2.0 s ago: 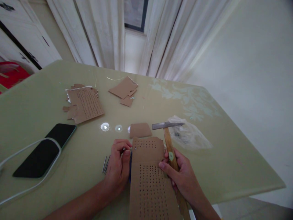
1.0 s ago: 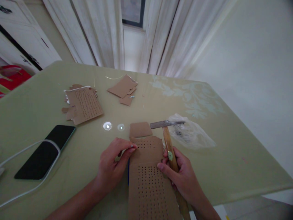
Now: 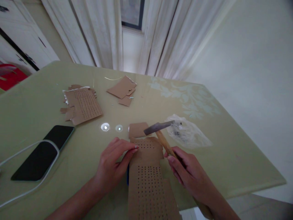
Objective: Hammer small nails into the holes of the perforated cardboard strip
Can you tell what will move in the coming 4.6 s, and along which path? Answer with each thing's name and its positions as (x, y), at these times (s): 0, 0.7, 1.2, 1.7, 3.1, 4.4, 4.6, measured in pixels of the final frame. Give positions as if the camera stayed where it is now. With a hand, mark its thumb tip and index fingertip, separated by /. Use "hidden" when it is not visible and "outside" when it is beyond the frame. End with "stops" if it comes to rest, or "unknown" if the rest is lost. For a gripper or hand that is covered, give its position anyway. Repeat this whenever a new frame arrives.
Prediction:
wooden-handled hammer: (167, 145) (176, 150) (178, 151) (165, 155) (167, 135) stops
small nail: hidden hidden hidden hidden hidden (121, 135) (131, 143)
left hand: (134, 147)/(138, 149) (135, 148)/(139, 150) (136, 153)/(137, 142) (136, 153)/(136, 138) (108, 163)/(98, 164) (120, 131)/(117, 131) (128, 142)/(129, 141)
right hand: (167, 155)/(169, 166) (178, 169)/(181, 178) (187, 172)/(186, 177) (170, 170)/(172, 176) (167, 136)/(161, 141) stops

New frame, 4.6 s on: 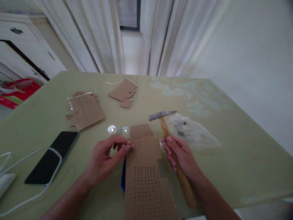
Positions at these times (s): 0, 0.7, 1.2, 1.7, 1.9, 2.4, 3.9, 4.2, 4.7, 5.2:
wooden-handled hammer: (168, 137) (167, 136) (167, 137) (167, 138) (167, 138) (167, 138) (167, 160) (169, 158) (161, 159) (152, 156)
small nail: (130, 146) (133, 147) (133, 147) (133, 148) (133, 148) (133, 148) (131, 151) (125, 151) stops
left hand: (128, 145)/(128, 145) (129, 146)/(131, 145) (130, 147)/(133, 148) (130, 147)/(133, 147) (130, 147)/(133, 147) (131, 147)/(134, 148) (133, 149)/(135, 146) (141, 163)/(136, 133) (137, 155)/(136, 132) (137, 155)/(135, 131)
right hand: (167, 137)/(162, 143) (167, 138)/(162, 144) (167, 138)/(162, 144) (166, 139)/(162, 144) (166, 139)/(161, 144) (166, 139)/(162, 144) (176, 180)/(178, 185) (177, 179)/(179, 182) (167, 176)/(170, 182) (162, 171)/(166, 180)

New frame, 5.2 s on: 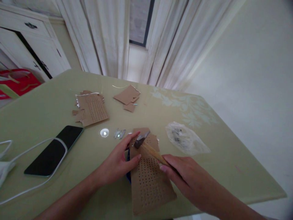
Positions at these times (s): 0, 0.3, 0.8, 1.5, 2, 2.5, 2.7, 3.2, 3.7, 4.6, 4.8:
wooden-handled hammer: (155, 153) (154, 154) (168, 131) (159, 136) (158, 137) (157, 137) (156, 138) (156, 138) (156, 138) (166, 134) (164, 148)
perforated cardboard strip: (148, 170) (147, 170) (142, 171) stops
small nail: hidden hidden hidden hidden (113, 132) (120, 126) (129, 141) (134, 145) (135, 145) (137, 146) (138, 147)
left hand: (139, 153)/(139, 132) (140, 154)/(140, 132) (141, 155)/(139, 132) (113, 130)/(112, 132) (115, 132)/(114, 133) (118, 129)/(119, 128) (127, 138)/(128, 139) (134, 144)/(136, 146) stops
right hand: (164, 166)/(166, 175) (162, 165)/(164, 174) (167, 131)/(162, 135) (156, 139)/(154, 142) (156, 140)/(153, 143) (153, 142)/(154, 148) (151, 143)/(152, 148) (151, 145)/(152, 148) (150, 145)/(151, 148) (166, 139)/(160, 143) (171, 159)/(177, 171)

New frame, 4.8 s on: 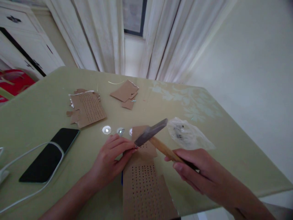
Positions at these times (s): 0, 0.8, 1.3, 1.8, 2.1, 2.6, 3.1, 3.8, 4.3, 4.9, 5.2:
wooden-handled hammer: (165, 150) (163, 154) (158, 156) (157, 154) (169, 129) (162, 134) (157, 137) (155, 138) (156, 138) (159, 136) (170, 147)
small nail: hidden hidden hidden hidden hidden (114, 133) (131, 144) (135, 147) (136, 148) (137, 148) (138, 148)
left hand: (132, 148)/(136, 149) (134, 148)/(136, 150) (137, 154)/(138, 142) (138, 155)/(137, 141) (118, 131)/(117, 129) (110, 134)/(109, 138) (128, 144)/(130, 144) (133, 149)/(137, 149) stops
right hand: (173, 162)/(179, 174) (173, 171)/(174, 178) (169, 172)/(170, 179) (164, 166)/(168, 175) (169, 135)/(163, 138) (163, 135)/(158, 139) (156, 139)/(157, 150) (153, 142)/(155, 152) (153, 142)/(155, 151) (159, 138)/(156, 145) (179, 162)/(181, 173)

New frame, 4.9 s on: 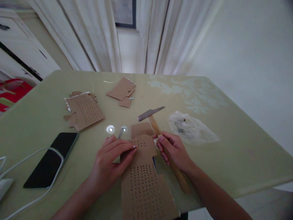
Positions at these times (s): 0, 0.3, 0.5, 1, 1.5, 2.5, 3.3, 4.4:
wooden-handled hammer: (158, 133) (169, 144) (177, 150) (161, 157) (170, 154) (167, 133) (160, 131) (157, 135)
small nail: hidden hidden hidden hidden hidden hidden (119, 132) (137, 145)
left hand: (133, 149)/(136, 149) (134, 148)/(137, 148) (134, 148)/(137, 148) (135, 148)/(137, 150) (136, 149)/(139, 147) (124, 137)/(123, 128) (117, 132)/(117, 134) (135, 145)/(139, 146)
right hand: (158, 135)/(157, 143) (178, 160)/(182, 171) (182, 176)/(179, 180) (173, 175)/(178, 185) (179, 174)/(182, 181) (169, 142)/(166, 149) (160, 132)/(156, 138) (156, 137)/(159, 150)

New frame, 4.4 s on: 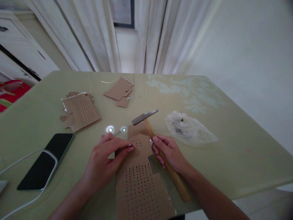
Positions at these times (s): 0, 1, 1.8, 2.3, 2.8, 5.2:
wooden-handled hammer: (153, 136) (178, 141) (176, 143) (162, 152) (161, 126) (159, 122)
perforated cardboard strip: (136, 177) (136, 177) (136, 177) (142, 175) (143, 171) (150, 161)
small nail: (132, 146) (136, 147) (138, 149) (135, 151) (135, 151) hidden
left hand: (130, 146)/(134, 146) (135, 147)/(138, 148) (136, 147)/(139, 148) (140, 151)/(138, 136) (120, 142)/(124, 132) unknown
right hand: (152, 137)/(156, 151) (182, 166)/(195, 184) (176, 170)/(183, 182) (168, 171)/(172, 181) (162, 134)/(163, 133) unknown

